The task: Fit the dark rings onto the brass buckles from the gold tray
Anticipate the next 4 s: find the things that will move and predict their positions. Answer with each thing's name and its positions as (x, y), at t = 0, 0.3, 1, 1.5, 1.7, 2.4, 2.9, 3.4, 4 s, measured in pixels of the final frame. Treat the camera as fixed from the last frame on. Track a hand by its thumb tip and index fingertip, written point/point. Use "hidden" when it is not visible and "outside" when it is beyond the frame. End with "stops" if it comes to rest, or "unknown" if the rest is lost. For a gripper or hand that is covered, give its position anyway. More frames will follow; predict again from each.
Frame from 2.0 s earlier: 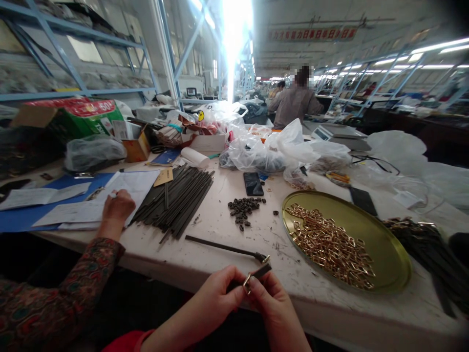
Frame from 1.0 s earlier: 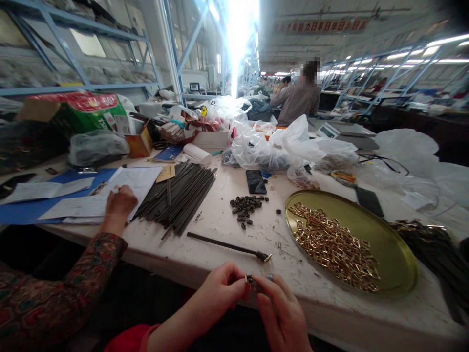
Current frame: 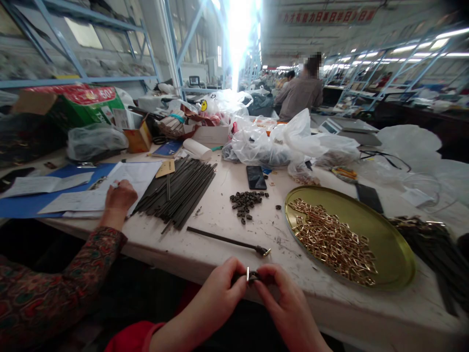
dark strap with brass buckle: (249, 277) (252, 271) (252, 282) (242, 255) (238, 242) (238, 246) (241, 254) (246, 252) (251, 256)
small dark ring: hidden hidden hidden hidden (247, 217) (246, 242) (244, 252) (246, 255) hidden
left hand: (248, 279)/(248, 284) (251, 274)/(257, 273) (254, 291)/(261, 271) (244, 255)/(243, 258) (239, 241)/(237, 247) (239, 244)/(242, 248) (243, 252)/(248, 251) (242, 255)/(249, 238) (248, 261)/(250, 258)
right hand: (258, 282)/(256, 281) (258, 277)/(253, 276) (260, 280)/(258, 266) (250, 231)/(247, 231) (252, 215)/(247, 216) (246, 243)/(248, 247) (245, 251)/(248, 251) (251, 248)/(244, 244) (255, 251)/(249, 245)

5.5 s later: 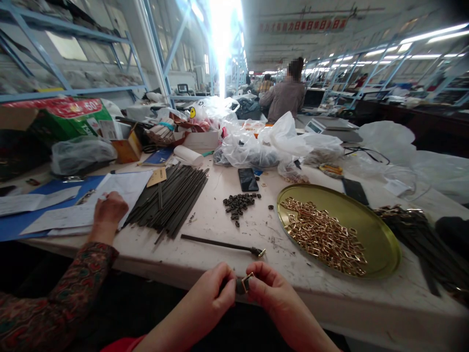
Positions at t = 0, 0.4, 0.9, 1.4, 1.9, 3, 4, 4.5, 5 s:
dark strap with brass buckle: (243, 285) (245, 288) (240, 301) (238, 301) (239, 300) hidden (212, 238) (229, 237) (229, 237)
small dark ring: (240, 286) (242, 290) (239, 301) (240, 299) (240, 298) hidden hidden hidden hidden
left hand: (235, 285)/(235, 295) (241, 295)/(237, 293) (234, 304)/(234, 301) (232, 308)/(234, 306) (240, 302)/(235, 299) outside (240, 246)/(239, 249) (198, 194)/(197, 195) (203, 199)/(206, 196)
right hand: (249, 281)/(250, 274) (249, 289)/(251, 280) (246, 301)/(242, 300) (243, 297)/(241, 301) (246, 290)/(248, 297) outside unknown

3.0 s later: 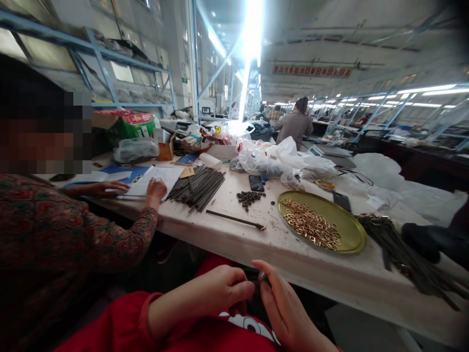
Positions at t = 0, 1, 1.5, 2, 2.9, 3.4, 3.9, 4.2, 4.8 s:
dark strap with brass buckle: (255, 281) (231, 207) (242, 209) stops
dark slotted strap: hidden hidden hidden (217, 198) (232, 206) (243, 208) (246, 209) (246, 211) (248, 215)
small dark ring: hidden hidden hidden hidden (257, 205) (261, 208) (257, 214) (257, 216) (265, 219)
left hand: (253, 291)/(250, 307) (248, 219)/(247, 222) (218, 185)/(218, 187) (225, 186)/(226, 185) (237, 203)/(240, 204) (248, 206)/(250, 209) (257, 211)/(252, 215) (259, 213)/(253, 218) (247, 206)/(260, 216)

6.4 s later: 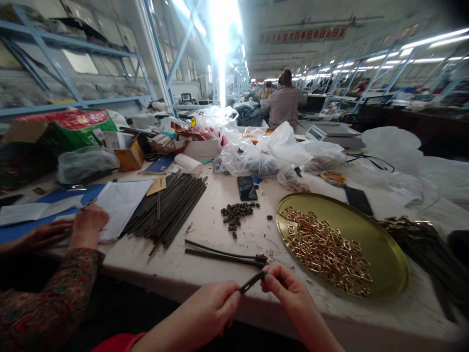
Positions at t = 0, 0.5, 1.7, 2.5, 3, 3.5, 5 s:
dark slotted strap: (245, 287) (249, 284) (247, 255) (232, 260) (237, 263) (247, 270) (235, 257)
small dark ring: (263, 276) (254, 281) hidden hidden hidden hidden hidden
brass buckle: hidden hidden (287, 219) (242, 265) (242, 267) (246, 261) (242, 268)
left hand: (244, 292)/(244, 313) (248, 288)/(248, 304) (243, 259)/(242, 275) (240, 266)/(237, 272) (238, 269)/(238, 274) (238, 274)/(245, 275) (239, 266)/(240, 272)
right hand: (264, 277)/(269, 288) (256, 281)/(257, 278) (290, 224)/(288, 223) (242, 265)/(246, 266) (240, 267)/(240, 265) (242, 267)/(241, 258) (241, 270)/(234, 259)

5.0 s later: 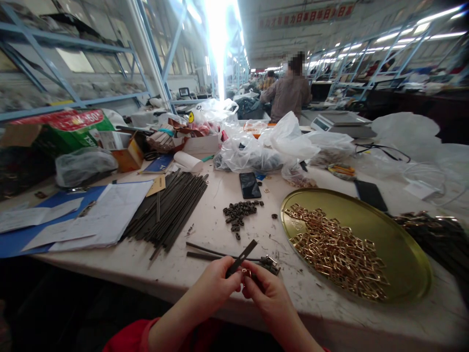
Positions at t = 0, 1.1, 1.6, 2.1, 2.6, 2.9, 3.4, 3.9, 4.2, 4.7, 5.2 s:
dark slotted strap: (237, 263) (239, 280) (239, 281) (241, 288) (244, 297) (240, 301) (243, 289) (242, 283) (243, 287) (250, 299) (228, 261)
brass buckle: (245, 275) (255, 272) (253, 275) (243, 293) (242, 300) (240, 300) (241, 288) (245, 284) (245, 287) (257, 300) (231, 261)
left hand: (243, 274)/(244, 280) (231, 287)/(236, 298) (229, 285)/(238, 293) (242, 300)/(246, 306) (243, 300)/(236, 307) (241, 301)/(237, 308) (243, 289)/(242, 297) (243, 286)/(248, 289) (239, 290)/(244, 298) (249, 310)/(262, 289) (233, 261)/(230, 267)
right hand: (244, 277)/(237, 265) (258, 275)/(258, 263) (256, 275)/(254, 265) (243, 288)/(246, 289) (253, 306)/(243, 291) (246, 309)/(242, 308) (249, 291)/(247, 289) (252, 298)/(244, 288) (256, 300)/(246, 288) (253, 296)/(251, 277) (241, 241)/(239, 243)

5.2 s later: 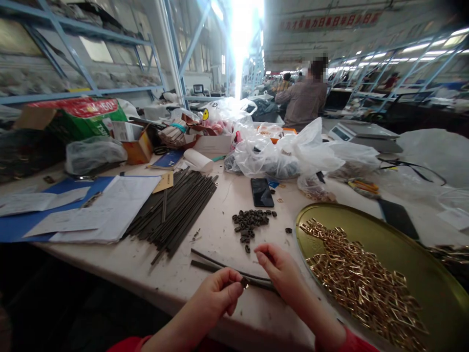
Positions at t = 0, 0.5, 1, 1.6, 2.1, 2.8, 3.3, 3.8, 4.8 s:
dark slotted strap: (240, 283) (239, 273) (232, 282) (235, 276) (239, 279) (241, 291) (246, 287) (251, 310) outside
brass buckle: (245, 284) (241, 272) (234, 281) (238, 275) (241, 278) (244, 290) (246, 286) (254, 304) outside
small dark ring: (248, 249) (243, 242) (245, 249) (249, 256) (251, 264) (250, 292) (250, 288) (253, 319) hidden
left hand: (248, 286)/(242, 290) (243, 276)/(236, 282) (236, 287)/(230, 291) (235, 281)/(231, 286) (239, 284)/(236, 288) (242, 294)/(244, 300) (246, 296)/(253, 284) (250, 309)/(257, 283) outside
right hand: (254, 257)/(251, 259) (252, 249)/(246, 249) (251, 253)/(245, 250) (253, 261)/(249, 267) (255, 267)/(251, 266) (254, 290)/(258, 298) (249, 289)/(251, 284) (255, 300)/(244, 283) outside

